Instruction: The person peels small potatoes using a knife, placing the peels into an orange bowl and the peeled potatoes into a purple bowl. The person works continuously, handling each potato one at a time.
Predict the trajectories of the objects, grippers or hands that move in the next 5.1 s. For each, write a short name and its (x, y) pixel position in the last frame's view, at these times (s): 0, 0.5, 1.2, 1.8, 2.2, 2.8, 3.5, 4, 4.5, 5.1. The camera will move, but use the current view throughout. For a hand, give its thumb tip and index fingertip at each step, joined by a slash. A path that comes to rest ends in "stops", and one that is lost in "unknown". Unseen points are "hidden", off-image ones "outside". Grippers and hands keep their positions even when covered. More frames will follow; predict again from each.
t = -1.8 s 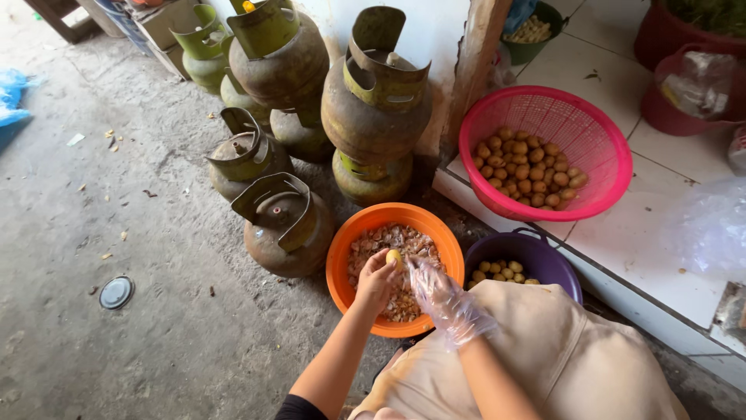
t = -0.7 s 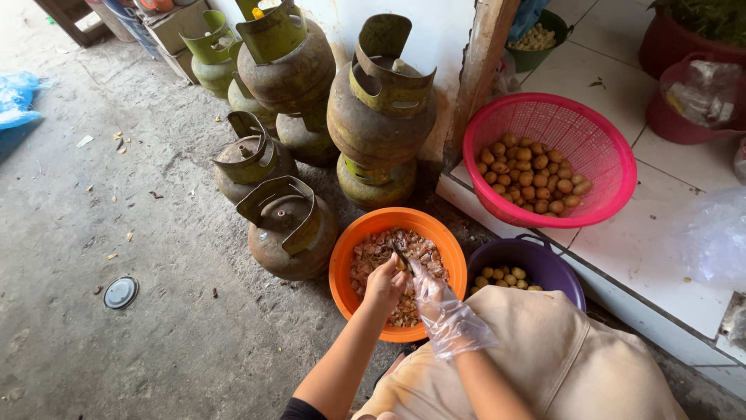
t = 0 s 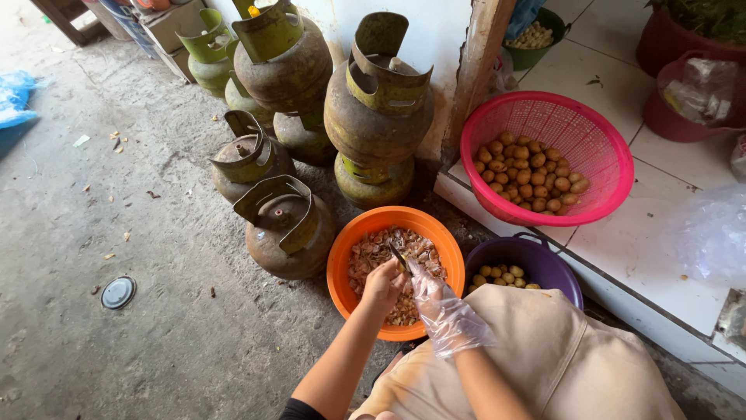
small yellow potato: (401, 264) (406, 264) (441, 264) (467, 270) (491, 285) (499, 278) (483, 272) (458, 269) (443, 259) (443, 265)
small dark paring knife: (399, 257) (405, 256) (443, 258) (481, 261) (504, 270) (515, 274) (498, 272) (476, 263) (453, 259) (451, 262)
left hand: (394, 259)/(400, 259) (399, 262)/(404, 257) (436, 262)/(443, 255) (465, 265)/(471, 257) (490, 285)/(496, 275) (500, 282)/(503, 267) (484, 273)/(486, 261) (456, 269)/(458, 256) (442, 260)/(443, 252) (439, 264)/(441, 254)
right hand: (422, 285)/(416, 264) (421, 281)/(416, 265) (462, 296)/(465, 274) (493, 291)/(494, 282) (504, 300)/(504, 284) (518, 306)/(522, 285) (502, 300)/(499, 293) (479, 287)/(487, 278) (458, 289)/(471, 283) (461, 297)/(472, 289)

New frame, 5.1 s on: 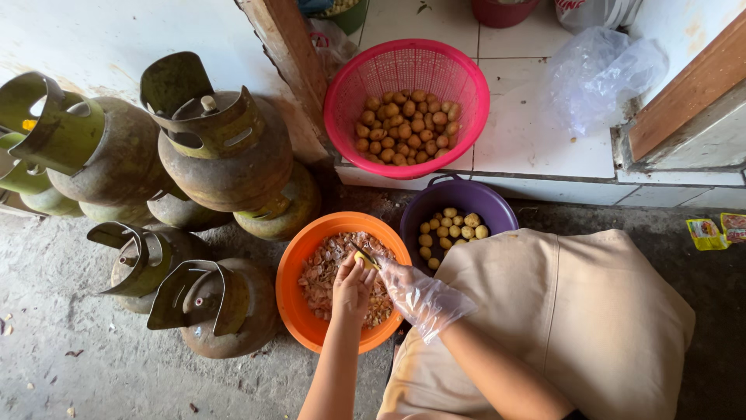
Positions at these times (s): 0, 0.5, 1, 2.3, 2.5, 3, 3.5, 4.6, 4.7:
small yellow potato: (364, 260) (359, 261) (364, 256) (366, 264) (373, 266) (354, 265) (352, 273) (349, 269) (347, 269)
small dark paring knife: (366, 255) (361, 256) (367, 251) (364, 254) (375, 247) (359, 254) (345, 265) stops
left hand: (359, 261)/(357, 251) (355, 260)/(351, 254) (359, 256)/(359, 249) (361, 263)/(368, 259) (367, 267)/(370, 257) (344, 274)/(344, 262) stops
right hand: (391, 280)/(395, 267) (387, 282)/(383, 270) (389, 275)/(392, 268) (390, 281)/(388, 266) (394, 278)/(393, 265) (399, 292)/(382, 274) (388, 290)/(371, 270) stops

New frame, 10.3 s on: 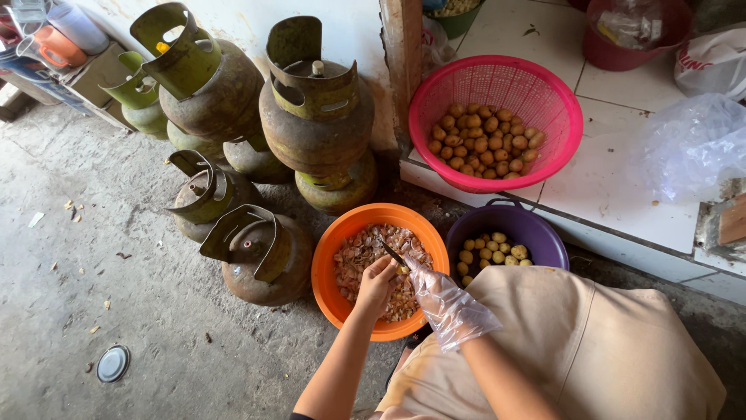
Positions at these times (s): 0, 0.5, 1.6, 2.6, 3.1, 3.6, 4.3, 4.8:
small dark paring knife: (392, 252) (392, 259) (413, 254) (394, 253) (397, 246) (413, 251) (386, 261) (384, 260)
left hand: (395, 260)/(402, 255) (389, 260)/(394, 256) (404, 272)/(406, 261) (394, 260)/(396, 249) (398, 265)/(399, 251) (402, 268)/(405, 252) (384, 261)/(388, 255) (382, 260)/(394, 261)
right hand: (414, 276)/(408, 259) (425, 284)/(420, 271) (418, 284)/(424, 269) (419, 280)/(412, 262) (433, 292)/(423, 266) (430, 287)/(433, 267) (414, 290)/(416, 284) (424, 304)/(419, 289)

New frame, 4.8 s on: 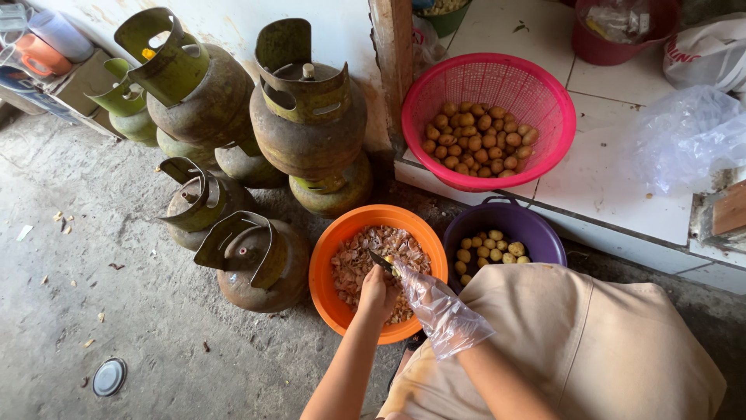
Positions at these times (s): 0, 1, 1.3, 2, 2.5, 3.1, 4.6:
small dark paring knife: (381, 261) (382, 262) (382, 259) (396, 257) (385, 256) (384, 260) (384, 263)
right hand: (423, 305)/(417, 290) (420, 303)/(417, 291) (419, 301)/(419, 292) (418, 283)/(418, 276) (413, 282)/(405, 264) (410, 286)/(400, 268) (412, 289)/(402, 273)

